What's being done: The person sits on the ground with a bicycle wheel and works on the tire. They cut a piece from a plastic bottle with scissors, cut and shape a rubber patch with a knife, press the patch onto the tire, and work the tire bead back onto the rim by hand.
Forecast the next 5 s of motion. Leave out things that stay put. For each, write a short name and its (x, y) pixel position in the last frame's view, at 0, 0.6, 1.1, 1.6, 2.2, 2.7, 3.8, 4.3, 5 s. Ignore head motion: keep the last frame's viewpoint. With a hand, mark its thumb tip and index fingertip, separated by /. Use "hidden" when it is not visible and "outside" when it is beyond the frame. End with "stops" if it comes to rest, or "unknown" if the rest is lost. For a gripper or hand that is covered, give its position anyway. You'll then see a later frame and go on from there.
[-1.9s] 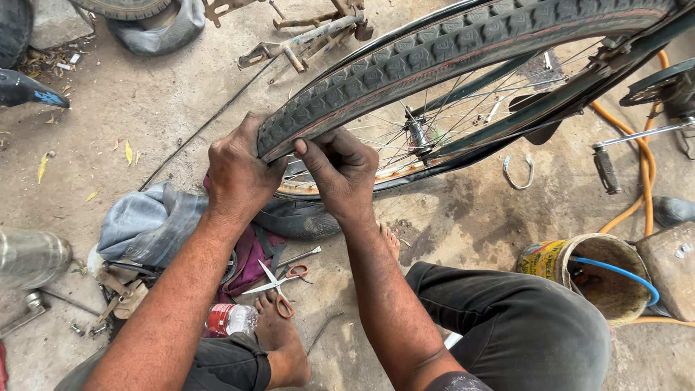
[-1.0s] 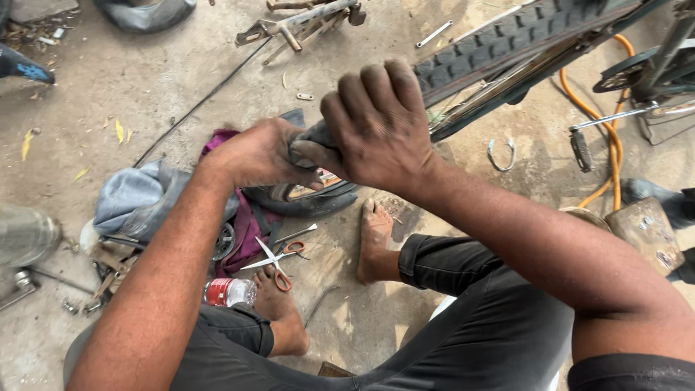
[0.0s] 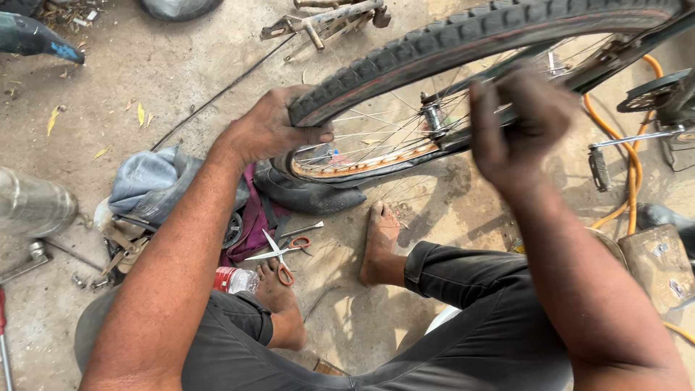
bicycle wheel with black treaded tire: (445, 98) (465, 95) (464, 88) (480, 88) (455, 87) (450, 82) (455, 81) (457, 83) (427, 87)
left hand: (332, 145)/(326, 122) (330, 123)/(319, 90) (333, 120)/(315, 80) (375, 101)/(350, 54) (380, 120)/(357, 75) (397, 101)/(376, 89) (382, 105)/(352, 85) (353, 107)/(322, 106) (315, 133)/(302, 112)
right hand: (462, 82)/(475, 104) (475, 45)/(450, 52) (496, 43)/(465, 54) (489, 55)/(460, 53) (460, 65)/(471, 93) (389, 32)/(440, 35) unknown

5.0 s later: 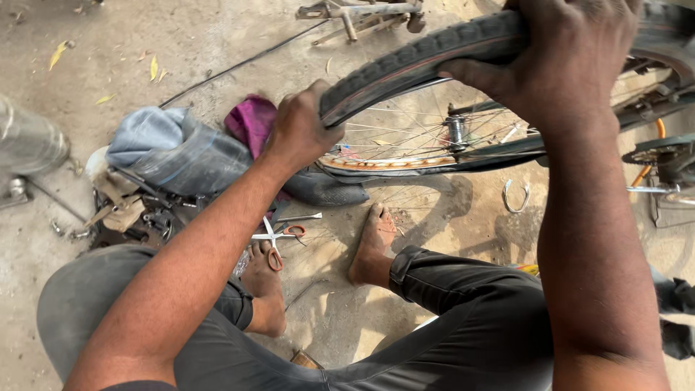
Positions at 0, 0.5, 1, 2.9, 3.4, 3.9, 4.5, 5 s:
bicycle wheel with black treaded tire: (467, 100) (454, 104) (449, 106) (449, 100) (459, 112) (492, 140) (465, 133) (466, 135)
left hand: (342, 124)/(334, 100) (339, 141)/(344, 115) (362, 116)/(342, 104) (306, 117)/(310, 108) (312, 115)/(319, 120) (483, 106)/(432, 72) (357, 91)/(336, 81) (347, 99)/(330, 97)
right hand: (463, 78)/(512, 14) (392, 103)/(457, 56) (403, 101)/(457, 53) (395, 81)/(429, 51) (566, 127)/(568, 125) (579, 136)/(577, 146) (579, 140)/(586, 145) (592, 143)/(581, 140)

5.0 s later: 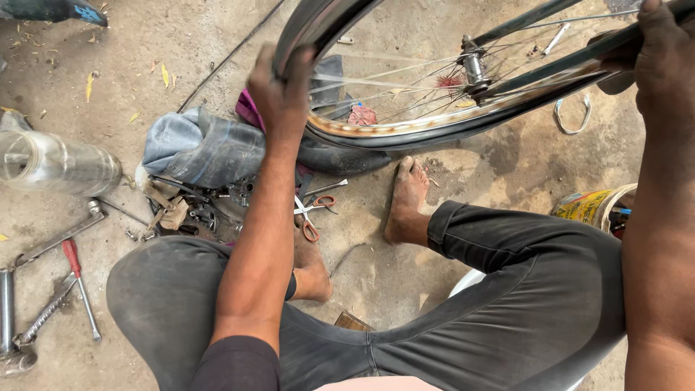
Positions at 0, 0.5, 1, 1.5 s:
bicycle wheel with black treaded tire: (462, 54) (456, 59) (465, 36) (455, 55)
left hand: (310, 51)/(303, 55) (317, 40)/(297, 19) (333, 57)/(311, 43) (297, 58)/(298, 54)
right hand: (651, 16)/(637, 17) (625, 27)/(598, 49) (405, 117)/(407, 90) (322, 92)/(318, 65)

